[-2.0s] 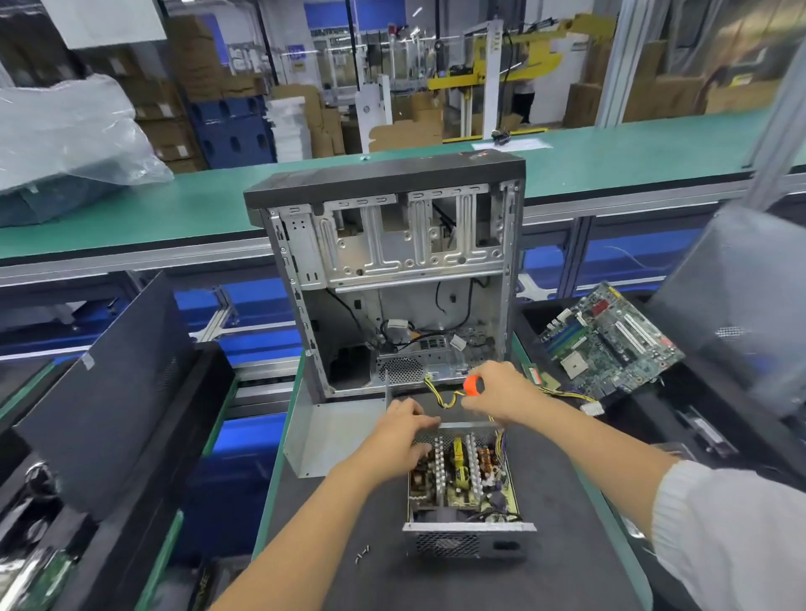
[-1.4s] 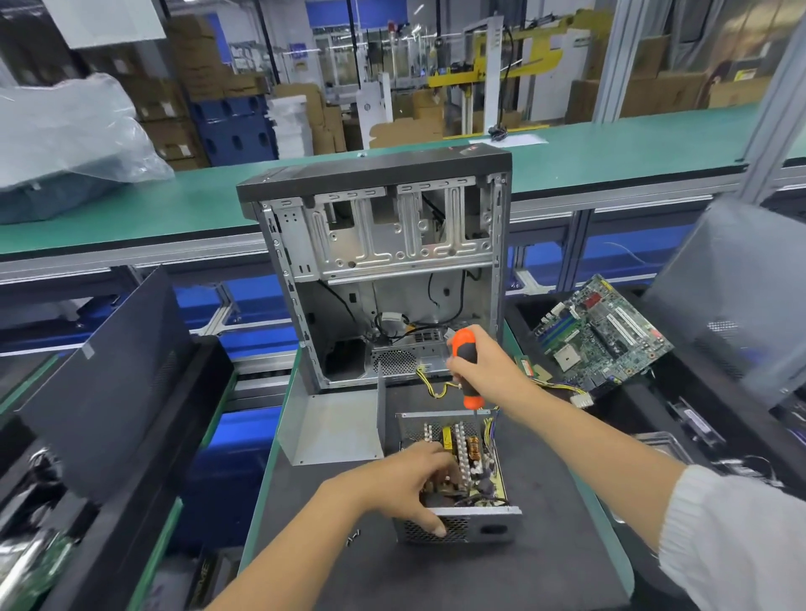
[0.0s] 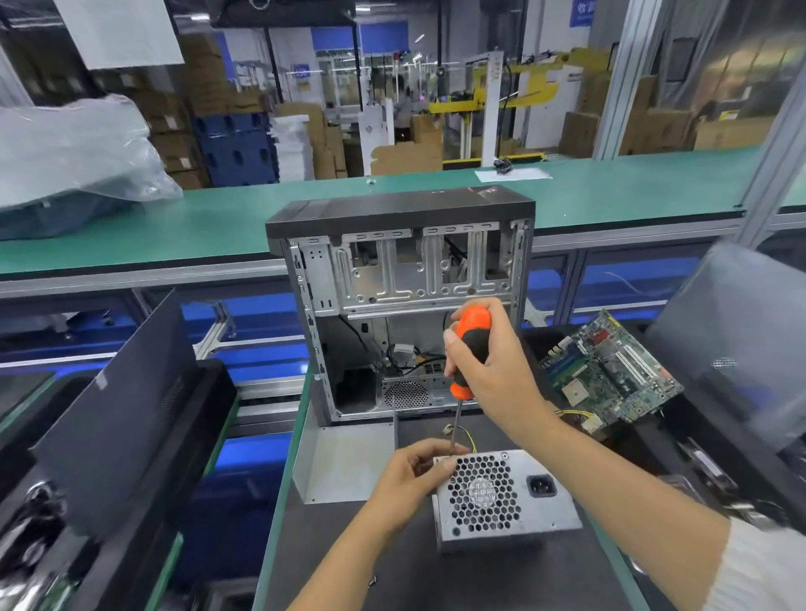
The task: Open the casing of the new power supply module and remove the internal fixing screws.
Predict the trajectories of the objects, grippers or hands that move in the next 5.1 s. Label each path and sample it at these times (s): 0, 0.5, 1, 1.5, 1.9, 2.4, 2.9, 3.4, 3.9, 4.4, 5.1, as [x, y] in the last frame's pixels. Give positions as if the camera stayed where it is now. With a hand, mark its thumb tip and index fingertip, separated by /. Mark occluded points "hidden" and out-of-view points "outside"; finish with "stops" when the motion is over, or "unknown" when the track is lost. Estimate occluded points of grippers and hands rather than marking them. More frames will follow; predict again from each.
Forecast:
orange and black screwdriver: [465, 373] [453, 379] [448, 383] [444, 379] [442, 377] [439, 383] [451, 383] [436, 384] [443, 375] stops
right hand: [445, 329]/[454, 320] [431, 337]/[443, 330] [418, 325]/[470, 328] [428, 359]/[439, 337] [394, 348]/[439, 351] [436, 370]/[423, 367] [410, 330]/[442, 333] [379, 368]/[403, 335] [441, 359]/[424, 343] [417, 332]/[436, 325] [441, 340]/[440, 337]

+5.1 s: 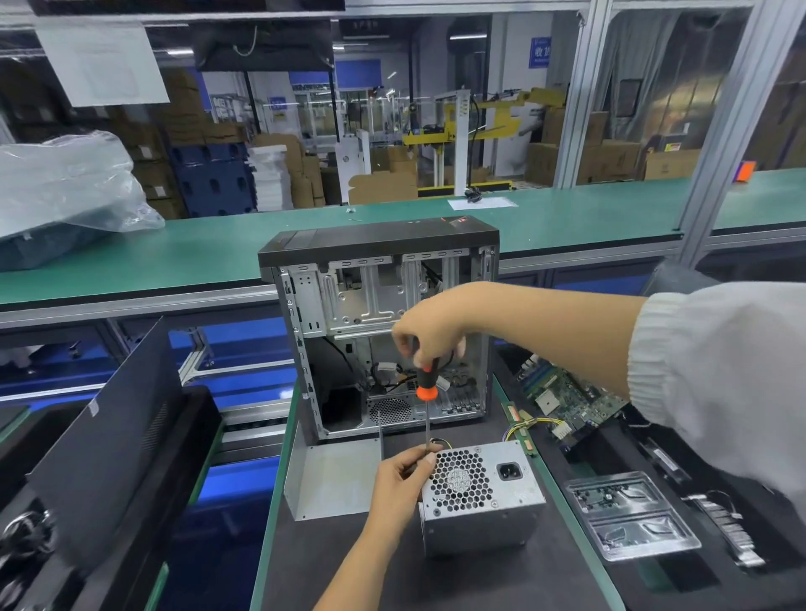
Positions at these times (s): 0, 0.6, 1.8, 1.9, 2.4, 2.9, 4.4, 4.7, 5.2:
orange and black screwdriver: [427, 384] [425, 389] [450, 369] [450, 374] [469, 404] [464, 443] [453, 456] [454, 451] [441, 451]
left hand: [433, 461]/[444, 453] [434, 460]/[443, 452] [430, 438]/[437, 439] [422, 440]/[434, 437] [427, 476]/[406, 504] [437, 474]/[409, 506] [435, 478]/[412, 508] stops
right hand: [421, 353]/[420, 351] [423, 368]/[404, 357] [441, 363]/[452, 347] [443, 361]/[451, 343] [456, 370]/[480, 367] [441, 416]/[468, 401] [426, 435]/[454, 411] [425, 415]/[461, 398] [440, 449]/[428, 423]

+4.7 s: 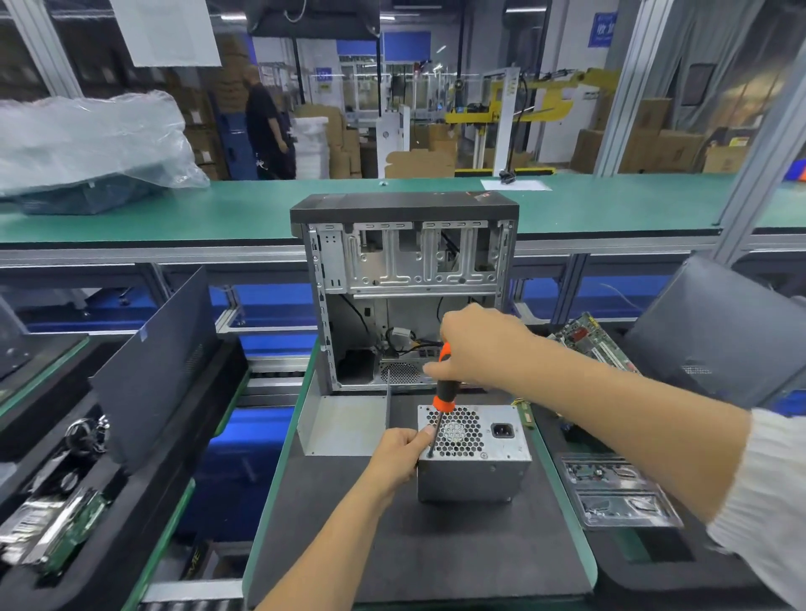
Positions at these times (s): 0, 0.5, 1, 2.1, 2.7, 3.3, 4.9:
right hand: [424, 361]/[458, 348] [433, 390]/[426, 368] [414, 366]/[468, 360] [438, 388]/[460, 368] [415, 366]/[460, 366] [440, 398]/[433, 360] [422, 369]/[420, 363]

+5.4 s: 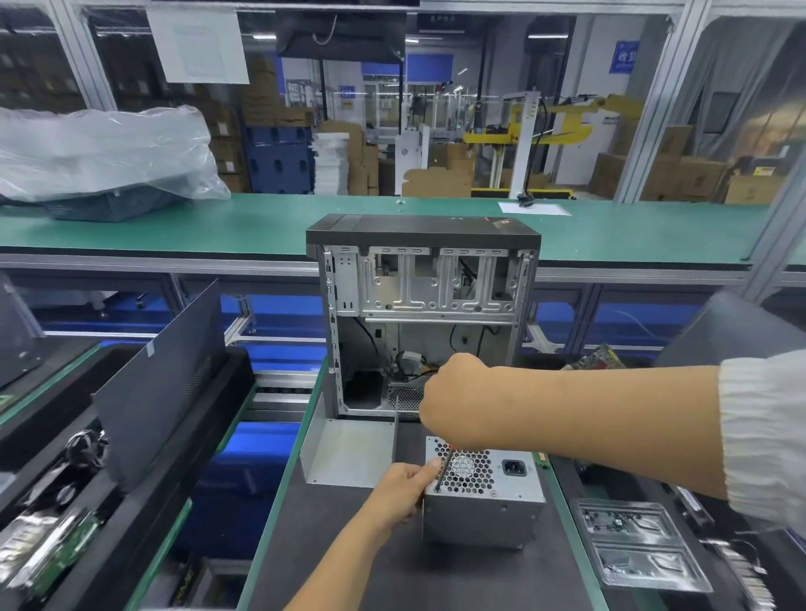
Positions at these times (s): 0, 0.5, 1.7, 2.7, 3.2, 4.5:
orange and black screwdriver: [450, 454] [439, 449] [461, 439] [483, 377] [551, 374] [543, 405]
left hand: [439, 457]/[415, 484] [441, 455]/[416, 500] [442, 486]/[437, 487] [380, 414]/[411, 412] [464, 424]/[467, 420] [513, 473]/[480, 459]
right hand: [448, 414]/[452, 421] [430, 418]/[435, 411] [462, 405]/[455, 399] [488, 352]/[512, 348] [558, 342]/[586, 351] [526, 386]/[551, 375]

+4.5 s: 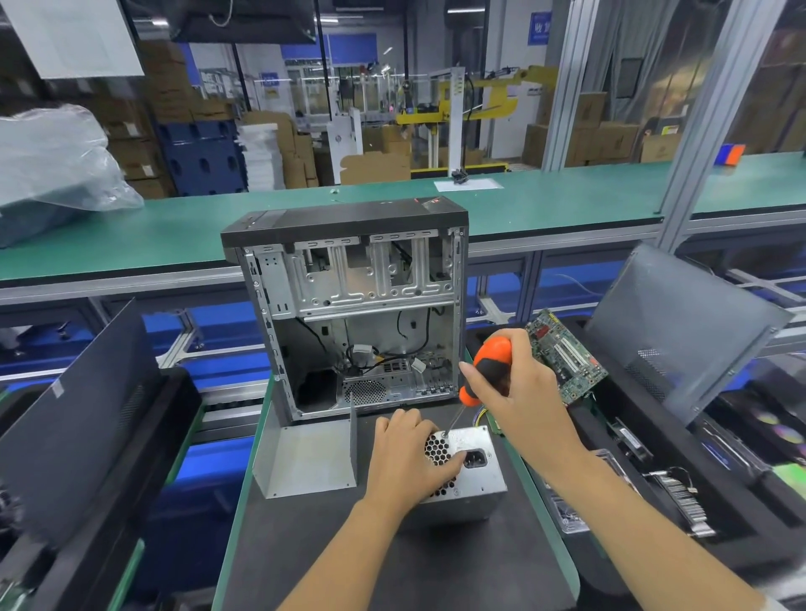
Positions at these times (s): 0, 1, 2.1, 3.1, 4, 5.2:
orange and black screwdriver: [480, 382] [443, 377] [444, 354] [442, 354] stops
left hand: [466, 450]/[436, 442] [463, 445]/[433, 437] [441, 406]/[452, 407] [441, 403]/[445, 418] [440, 401]/[447, 413] [446, 394]/[455, 411]
right hand: [461, 366]/[485, 351] [407, 329]/[461, 340] [437, 325]/[439, 320] [402, 313]/[462, 307] [429, 333]/[429, 323] [420, 329]/[435, 327]

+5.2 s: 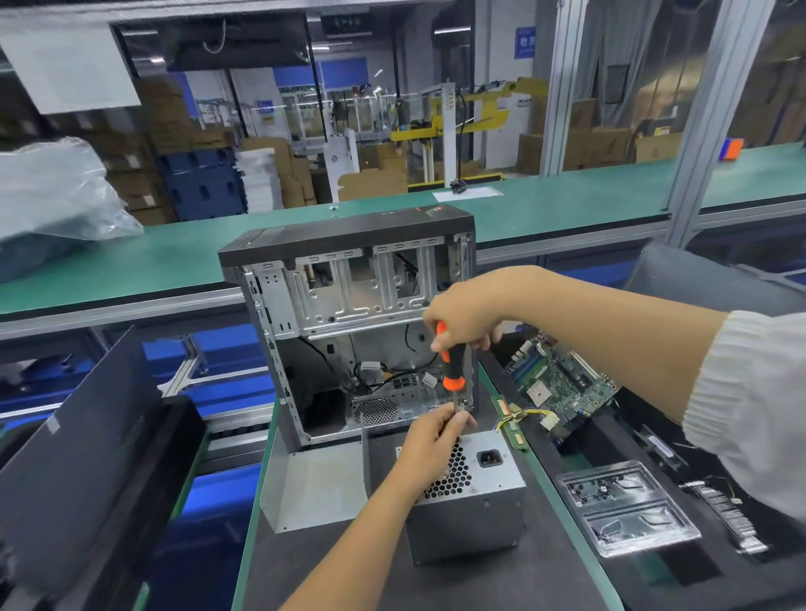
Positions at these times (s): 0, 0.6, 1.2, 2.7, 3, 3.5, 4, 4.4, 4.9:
orange and black screwdriver: [453, 370] [454, 369] [458, 369] [453, 370] [459, 371] [461, 371] [450, 369] [451, 374] [460, 346]
left hand: [463, 410]/[474, 427] [463, 411]/[468, 434] [463, 410]/[471, 432] [463, 414]/[468, 435] [464, 414]/[468, 434] [464, 415]/[468, 436] [462, 415]/[468, 436] [464, 415]/[470, 435] [424, 411]/[438, 412]
right hand: [433, 340]/[448, 338] [436, 341]/[443, 335] [457, 342]/[442, 336] [446, 346]/[436, 339] [407, 337]/[462, 321] [420, 347]/[468, 327] [425, 346]/[454, 331] [424, 360]/[439, 345] [443, 315]/[458, 302]

